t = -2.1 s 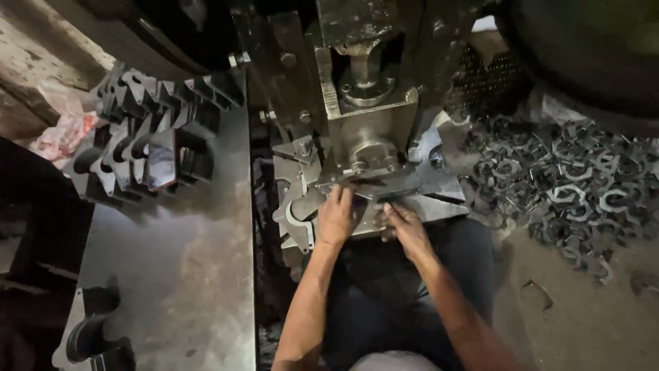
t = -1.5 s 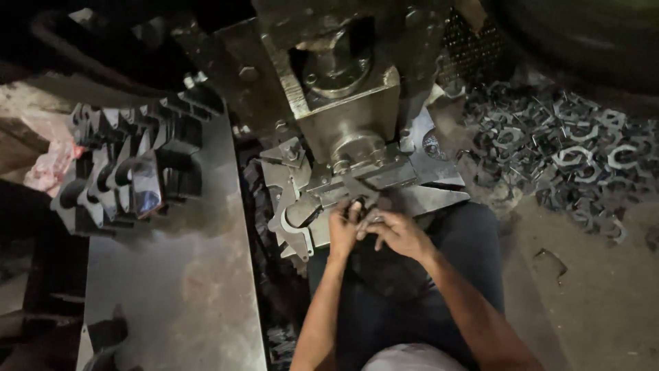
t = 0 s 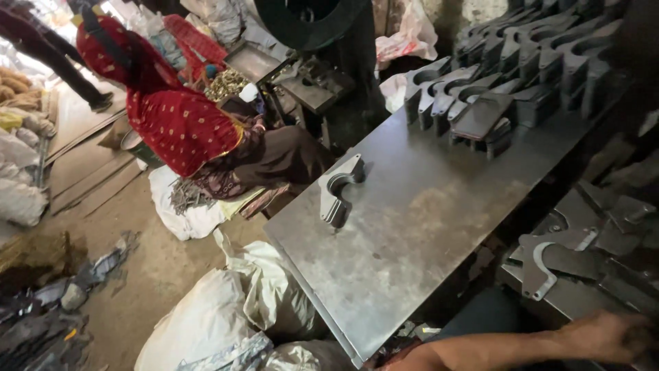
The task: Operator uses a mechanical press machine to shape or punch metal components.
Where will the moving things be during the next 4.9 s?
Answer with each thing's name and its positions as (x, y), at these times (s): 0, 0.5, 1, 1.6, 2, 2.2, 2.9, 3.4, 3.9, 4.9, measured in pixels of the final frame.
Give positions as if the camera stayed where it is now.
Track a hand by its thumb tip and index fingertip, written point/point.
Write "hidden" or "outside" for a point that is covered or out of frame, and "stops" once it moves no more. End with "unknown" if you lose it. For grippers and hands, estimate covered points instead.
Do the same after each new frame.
curved metal bracket plate: (530, 253) (530, 253) (530, 253) (530, 253) (530, 253) (530, 253) (530, 253) (530, 253) (524, 248) (619, 298)
left hand: (644, 350)/(649, 330) outside/(650, 359) outside (658, 329)/(626, 305) (618, 307)/(631, 281) (629, 303)/(631, 283) (632, 301)/(636, 290) (633, 300)/(629, 287) (513, 235)/(500, 238) (612, 294)/(601, 304)

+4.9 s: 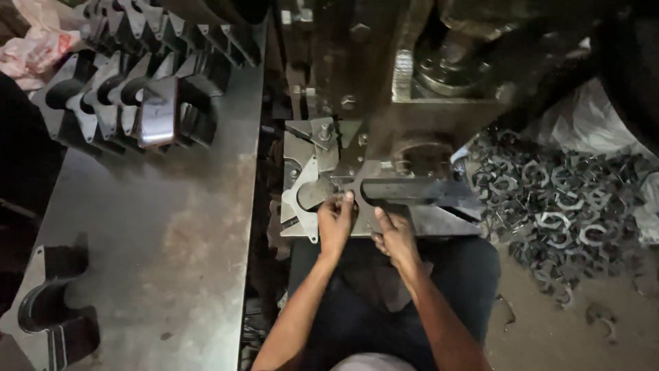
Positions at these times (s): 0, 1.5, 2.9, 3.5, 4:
curved metal bracket plate: (355, 193) (373, 205) (414, 187) (415, 186) (389, 177)
left hand: (350, 194)/(351, 204) (356, 198)/(357, 194) (387, 227)/(385, 221) (392, 199)/(402, 182) (361, 199)/(355, 191)
right hand: (378, 207)/(371, 221) (429, 210)/(407, 197) (395, 211)/(391, 203) (409, 212)/(420, 201) (406, 200)/(408, 189)

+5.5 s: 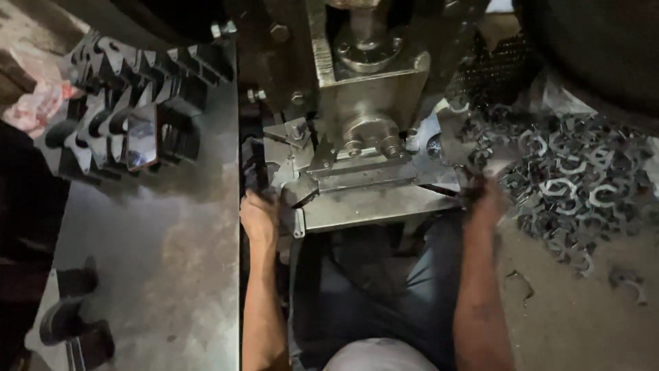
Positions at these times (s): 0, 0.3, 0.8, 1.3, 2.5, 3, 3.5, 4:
curved metal bracket plate: (280, 190) (308, 201) (338, 179) (336, 180) (388, 175) (390, 166) (412, 166) (363, 165)
left hand: (273, 194)/(257, 195) (305, 203)/(299, 208) (332, 185)/(335, 194) (337, 198)/(338, 201) (360, 197)/(361, 191) (363, 203)/(365, 197) (372, 206)/(381, 192) (353, 188)/(332, 173)
right hand: (482, 178)/(474, 176) (402, 212)/(390, 224) (359, 193)/(356, 207) (358, 193)/(355, 205) (375, 204)/(366, 195) (375, 197)/(371, 189) (397, 186)/(416, 158) (385, 195)/(389, 177)

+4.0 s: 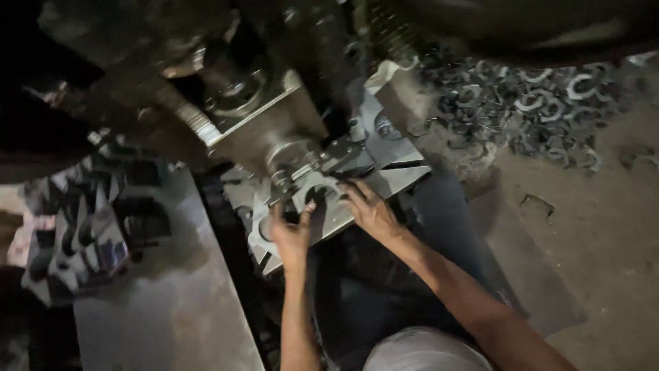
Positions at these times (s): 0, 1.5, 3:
curved metal bracket plate: (256, 235) (259, 227) (300, 208)
left hand: (314, 208)/(291, 202) (246, 247)/(239, 257) (305, 223)/(310, 226)
right hand: (344, 203)/(340, 186) (342, 200)/(347, 187) (324, 211)/(325, 221)

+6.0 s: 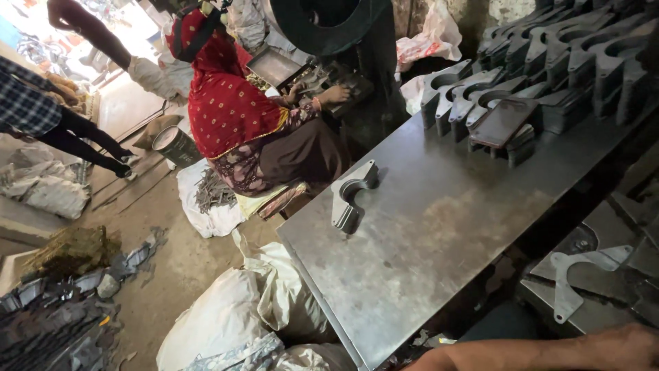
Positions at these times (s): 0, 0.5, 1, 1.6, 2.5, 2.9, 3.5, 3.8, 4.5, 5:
curved metal bracket plate: (562, 266) (562, 266) (562, 266) (562, 266) (562, 266) (562, 266) (558, 246) (578, 272) (657, 300) outside
left hand: outside outside outside outside outside outside (551, 248)/(530, 240) (580, 264)/(565, 259) (649, 317)/(633, 318) (647, 336)/(655, 311)

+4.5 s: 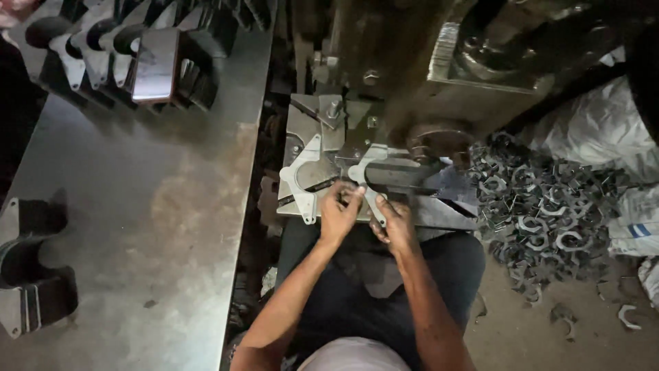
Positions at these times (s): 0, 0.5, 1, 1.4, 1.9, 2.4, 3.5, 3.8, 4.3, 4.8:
curved metal bracket plate: (359, 173) (395, 182) (376, 201) (414, 182) (421, 176) (419, 175) (402, 166) (396, 161) (392, 170) (397, 188)
left hand: (362, 189)/(356, 194) (366, 205)/(361, 188) (364, 187)/(363, 185) (375, 202)/(380, 198) (384, 205)/(383, 202) (383, 211)/(377, 208) (366, 188)/(363, 180) (365, 181)/(362, 177) (366, 181)/(362, 178) (286, 172)/(270, 177)
right hand: (380, 196)/(372, 212) (454, 188)/(396, 201) (424, 221)/(403, 212) (389, 212)/(381, 201) (396, 206)/(394, 197) (395, 201)/(397, 183) (419, 194)/(421, 177) (416, 189)/(416, 172) (408, 189)/(409, 184) (430, 201)/(438, 191)

